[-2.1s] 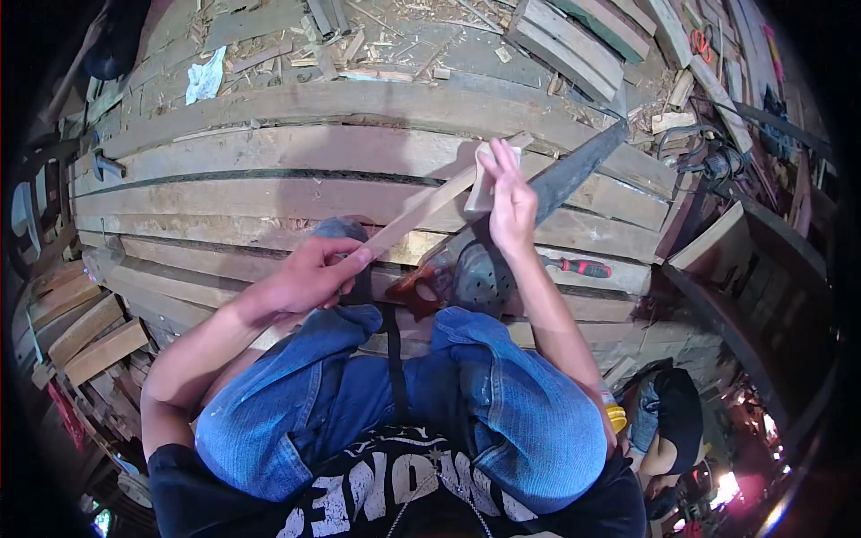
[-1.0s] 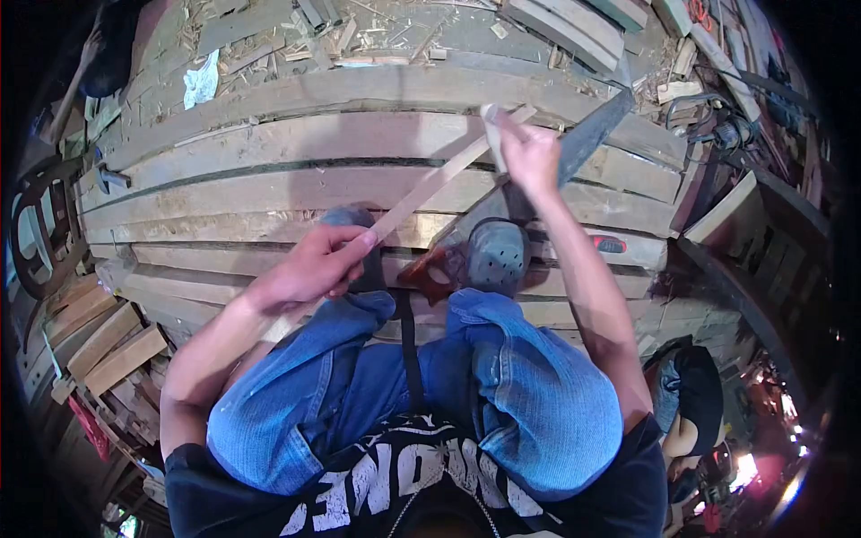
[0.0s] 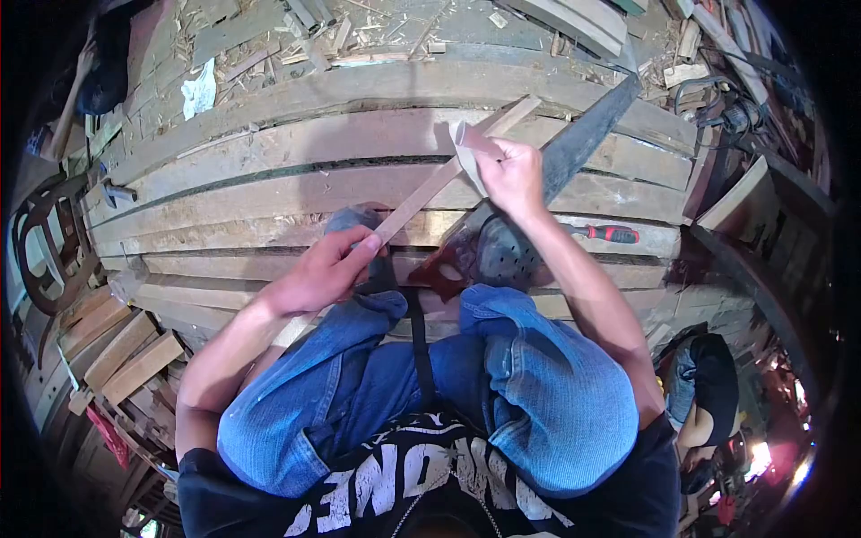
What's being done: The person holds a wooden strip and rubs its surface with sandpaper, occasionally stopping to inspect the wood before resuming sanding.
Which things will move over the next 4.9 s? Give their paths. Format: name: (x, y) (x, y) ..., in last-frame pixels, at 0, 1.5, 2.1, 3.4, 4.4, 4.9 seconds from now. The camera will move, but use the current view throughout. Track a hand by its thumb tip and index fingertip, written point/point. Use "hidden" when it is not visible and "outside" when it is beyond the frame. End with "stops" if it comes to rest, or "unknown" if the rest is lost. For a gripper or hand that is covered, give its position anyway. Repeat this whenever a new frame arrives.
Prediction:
folded sandpaper: (468, 152) (510, 122) (439, 178) (492, 137) (528, 114) (528, 112)
right hand: (474, 139)/(477, 137) (511, 109)/(520, 126) (448, 163)/(459, 178) (493, 125)/(496, 136) (524, 95)/(532, 115) (524, 95)/(538, 114)

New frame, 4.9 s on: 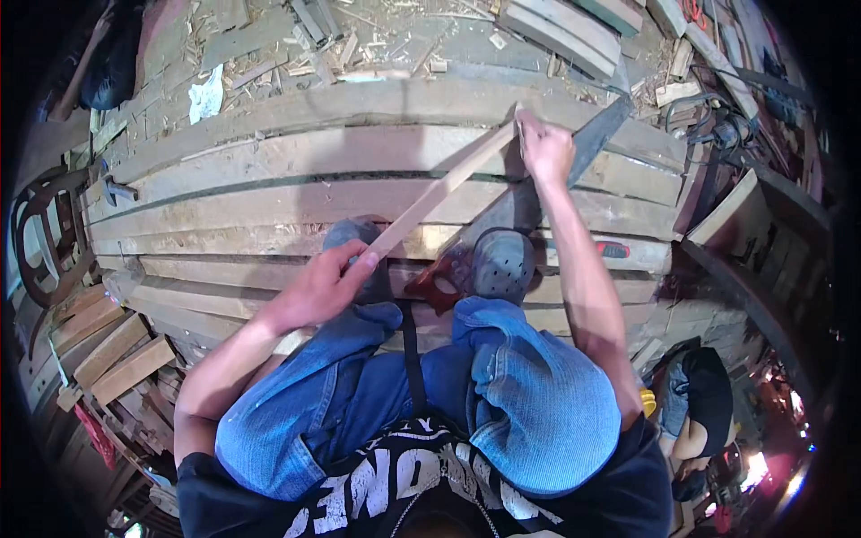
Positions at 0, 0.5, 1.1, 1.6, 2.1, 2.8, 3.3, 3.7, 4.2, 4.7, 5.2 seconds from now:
folded sandpaper: (523, 130) (514, 130) (504, 138) (492, 153) (450, 178) (497, 143) (521, 138) (450, 185) (509, 130) (518, 123) (522, 132)
right hand: (520, 114)/(533, 132) (519, 121)/(526, 136) (506, 131)/(509, 136) (497, 150)/(499, 147) (466, 171)/(468, 178) (490, 130)/(495, 141) (521, 131)/(523, 142) (454, 172)/(460, 177) (511, 116)/(519, 130) (521, 106)/(532, 121) (522, 116)/(533, 127)

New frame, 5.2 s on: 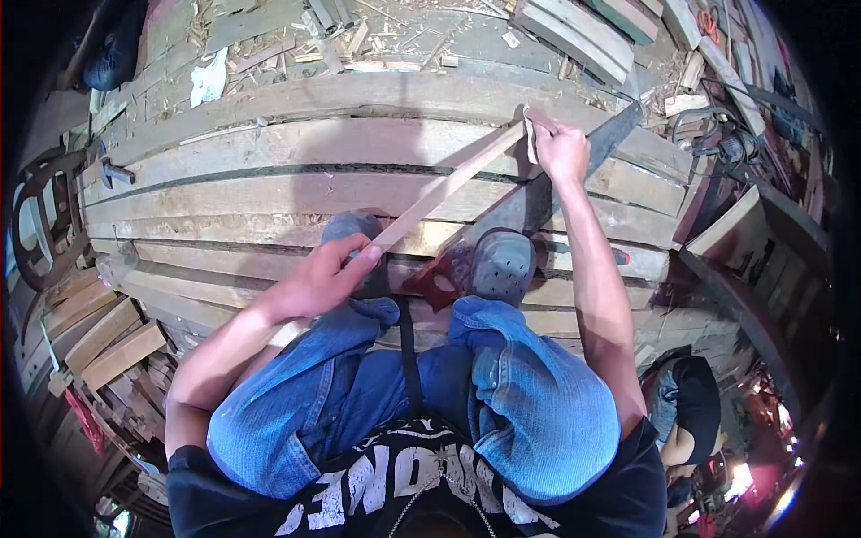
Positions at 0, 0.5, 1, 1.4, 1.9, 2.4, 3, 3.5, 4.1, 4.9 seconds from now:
folded sandpaper: (531, 133) (529, 137) (475, 180) (477, 178) (447, 197) (460, 183) (454, 189) (481, 176) (476, 168) (520, 141)
right hand: (533, 117)/(543, 129) (529, 122)/(538, 134) (482, 165)/(486, 169) (482, 163)/(487, 167) (457, 184)/(457, 183) (471, 165)/(471, 171) (462, 183)/(467, 184) (485, 166)/(476, 160) (482, 160)/(477, 158) (523, 135)/(524, 139)

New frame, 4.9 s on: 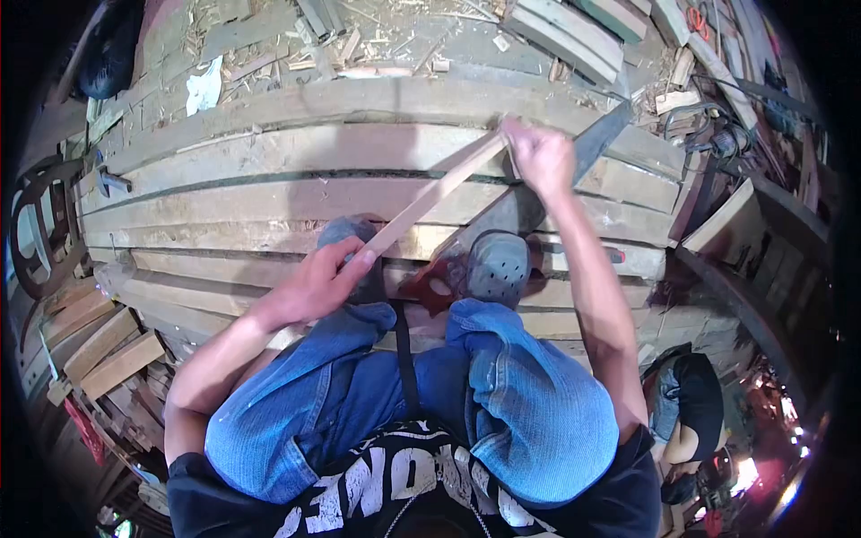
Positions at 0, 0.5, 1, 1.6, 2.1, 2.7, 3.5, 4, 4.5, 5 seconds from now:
long wooden strip: (383, 239) (384, 240) (384, 241) (386, 240) (361, 225) (388, 225) (466, 210) (472, 235) (464, 224) (442, 217)
folded sandpaper: (511, 143) (524, 125) (525, 136) (529, 145) (535, 160) (482, 224) (534, 249) (564, 273) (519, 288) (556, 238)
left hand: (372, 254)/(360, 270) (372, 256)/(364, 270) (375, 256)/(363, 271) (373, 258)/(365, 267) (364, 242)/(353, 220) (367, 252)/(382, 251) (377, 304)/(388, 240) (360, 317)/(364, 237) (354, 302)/(362, 223) (350, 291)/(356, 219)
right hand: (514, 136)/(515, 140) (526, 114)/(536, 124) (526, 122)/(533, 133) (531, 132)/(541, 141) (539, 150)/(539, 146) (465, 249)/(473, 157) (495, 269)/(547, 157) (513, 270)/(620, 173) (486, 295)/(551, 176) (512, 262)/(593, 138)

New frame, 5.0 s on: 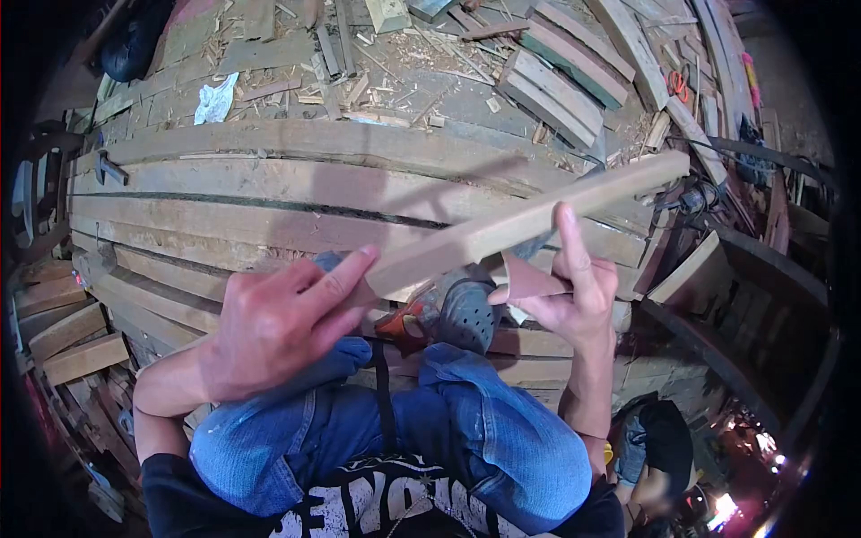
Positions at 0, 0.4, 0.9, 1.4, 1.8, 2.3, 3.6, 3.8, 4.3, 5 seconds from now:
long wooden strip: (437, 254) (367, 268) (369, 277) (372, 283) stops
folded sandpaper: (529, 278) (454, 269) (440, 247) (443, 251) (442, 264) (436, 255) (499, 247) (505, 240) (454, 246) (462, 232)
left hand: (350, 311)/(368, 247) (362, 292)/(364, 262) (368, 277)/(348, 306) (367, 281)/(366, 310) (367, 273)/(358, 309) (357, 268)/(351, 305) (365, 269)/(359, 308) (371, 275)/(360, 313) (379, 278)/(363, 314) (379, 277)/(361, 313)
right hand: (490, 299)/(564, 198) (457, 261)/(462, 219) (447, 235)/(456, 208) (439, 261)/(430, 225) (432, 258)/(426, 231) (424, 251)/(429, 233) (493, 253)/(491, 206) (506, 246)/(504, 206) (447, 259)/(436, 235) (470, 250)/(452, 231)

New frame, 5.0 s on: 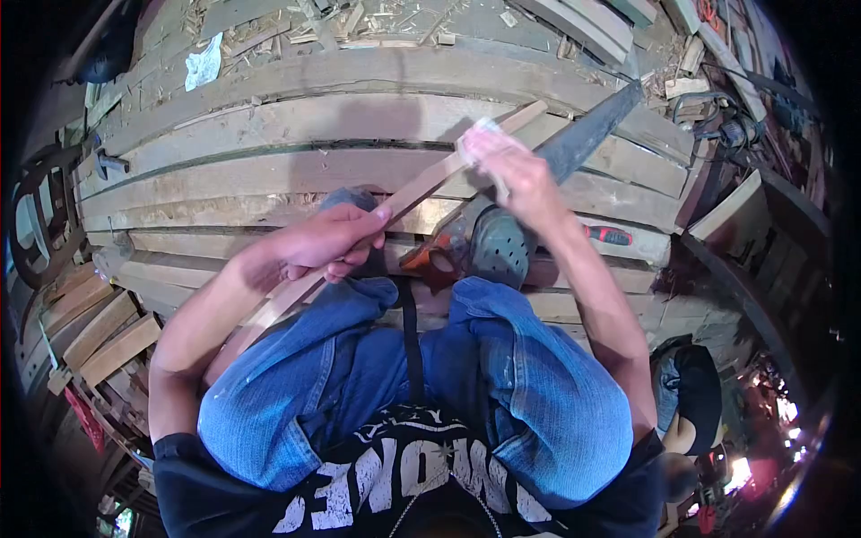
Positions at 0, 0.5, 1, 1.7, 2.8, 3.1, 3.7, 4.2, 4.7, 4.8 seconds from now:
folded sandpaper: (486, 151) (484, 151) (502, 136) (521, 126) (512, 144) (505, 145) (501, 144) (503, 147) (494, 155) (473, 176)
right hand: (496, 171)/(473, 150) (479, 168)/(460, 142) (504, 152)/(486, 134) (521, 142)/(503, 121) (520, 140)/(508, 116) (498, 158)/(496, 114) (505, 159)/(507, 122) (503, 135)/(535, 116) (490, 130)/(501, 151) (471, 136)/(481, 147)

